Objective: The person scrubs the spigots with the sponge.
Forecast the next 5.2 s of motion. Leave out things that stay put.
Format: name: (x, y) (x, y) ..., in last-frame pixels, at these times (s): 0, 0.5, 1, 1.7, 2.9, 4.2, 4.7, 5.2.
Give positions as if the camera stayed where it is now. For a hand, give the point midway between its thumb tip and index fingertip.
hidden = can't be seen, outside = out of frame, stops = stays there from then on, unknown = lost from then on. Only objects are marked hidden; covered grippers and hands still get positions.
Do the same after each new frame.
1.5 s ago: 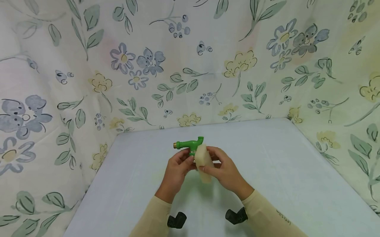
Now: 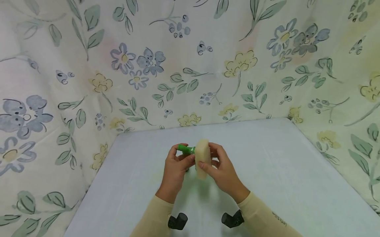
pale yellow sponge: (202, 159) (206, 157) (203, 159) (205, 159) (203, 161) (199, 163) (211, 154) (216, 153)
green spigot: (187, 150) (189, 151) (186, 151) (187, 152) (185, 152) (183, 144) (158, 145) (160, 164)
left hand: (190, 151) (189, 150) (188, 150) (189, 151) (188, 152) (184, 145) (159, 147) (158, 168)
right hand: (203, 154) (206, 152) (203, 155) (204, 154) (202, 158) (198, 160) (212, 150) (216, 149)

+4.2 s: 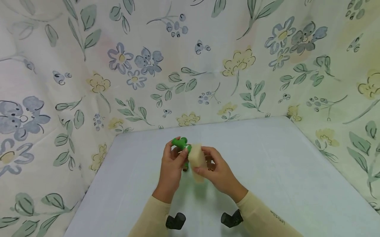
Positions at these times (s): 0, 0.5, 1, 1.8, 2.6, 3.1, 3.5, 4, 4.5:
pale yellow sponge: (198, 163) (210, 153) (214, 152) (215, 152) (214, 155) (213, 157) (213, 157) (205, 161) (208, 159)
green spigot: (182, 144) (157, 145) (159, 164) (156, 169) stops
brown spigot: hidden (206, 164) (206, 164) (206, 164) (206, 164) (204, 165) (201, 159) (194, 153) (197, 159)
left hand: (182, 145) (158, 147) (157, 168) (164, 148) (199, 156) (203, 167) (199, 154) (196, 149) (194, 149)
right hand: (197, 160) (210, 150) (215, 148) (216, 147) (215, 151) (214, 153) (214, 153) (205, 157) (207, 154)

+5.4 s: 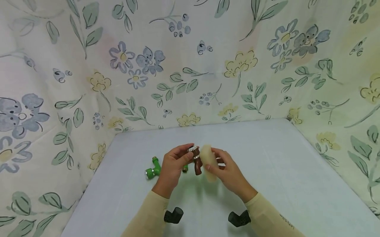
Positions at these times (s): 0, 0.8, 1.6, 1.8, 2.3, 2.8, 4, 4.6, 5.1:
pale yellow sponge: (208, 163) (203, 168) (208, 164) (208, 163) (208, 162) (199, 169) (210, 162) (205, 167) (203, 168)
brown spigot: (197, 161) (194, 152) (197, 160) (196, 160) (196, 159) (193, 150) (197, 161) (195, 159) (191, 154)
right hand: (208, 158) (202, 164) (206, 158) (208, 156) (207, 157) (199, 165) (209, 157) (204, 161) (203, 162)

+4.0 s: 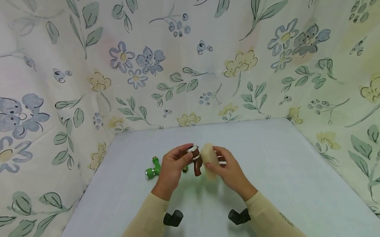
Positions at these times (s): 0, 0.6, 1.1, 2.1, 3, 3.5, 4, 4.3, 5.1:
pale yellow sponge: (210, 161) (205, 166) (203, 168) (211, 157) (213, 157) (210, 161) (210, 160) (209, 161) (213, 156)
brown spigot: (197, 161) (195, 159) (191, 154) (198, 152) (199, 153) (197, 152) (196, 151) (195, 152) (198, 154)
right hand: (209, 156) (204, 161) (203, 162) (211, 152) (212, 152) (209, 155) (209, 155) (208, 155) (212, 152)

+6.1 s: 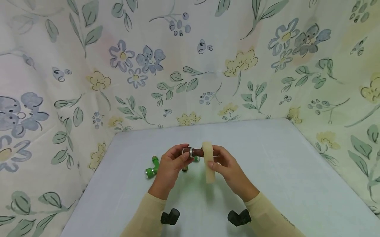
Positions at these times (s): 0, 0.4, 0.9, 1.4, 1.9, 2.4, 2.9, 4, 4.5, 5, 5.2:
pale yellow sponge: (208, 162) (209, 161) (209, 160) (213, 158) (211, 160) (209, 160) (209, 157) (215, 156) (211, 159) stops
left hand: (188, 150) (187, 151) (189, 152) (190, 153) (189, 152) (191, 154) (201, 164) stops
right hand: (208, 156) (209, 156) (209, 155) (213, 153) (210, 154) (209, 153) (209, 152) (214, 151) (210, 155) stops

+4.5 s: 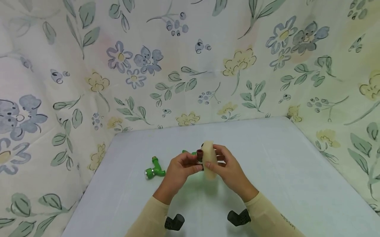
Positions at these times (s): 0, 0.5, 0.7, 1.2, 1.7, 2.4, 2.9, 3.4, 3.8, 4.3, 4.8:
pale yellow sponge: (210, 159) (206, 160) (207, 158) (212, 154) (213, 153) (205, 160) (207, 158) (216, 155) (214, 156) (206, 163) (202, 169)
brown spigot: (200, 156) (199, 154) (199, 155) (200, 157) (200, 156) (196, 152) (197, 155) (203, 158) (203, 157) (197, 152) (193, 148)
left hand: (200, 164) (199, 163) (200, 164) (198, 165) (198, 164) (198, 163) (198, 164) (200, 166) (201, 165) (199, 163) (194, 157)
right hand: (208, 155) (205, 155) (206, 153) (212, 149) (212, 149) (204, 156) (206, 154) (215, 150) (213, 152) (205, 158) (201, 164)

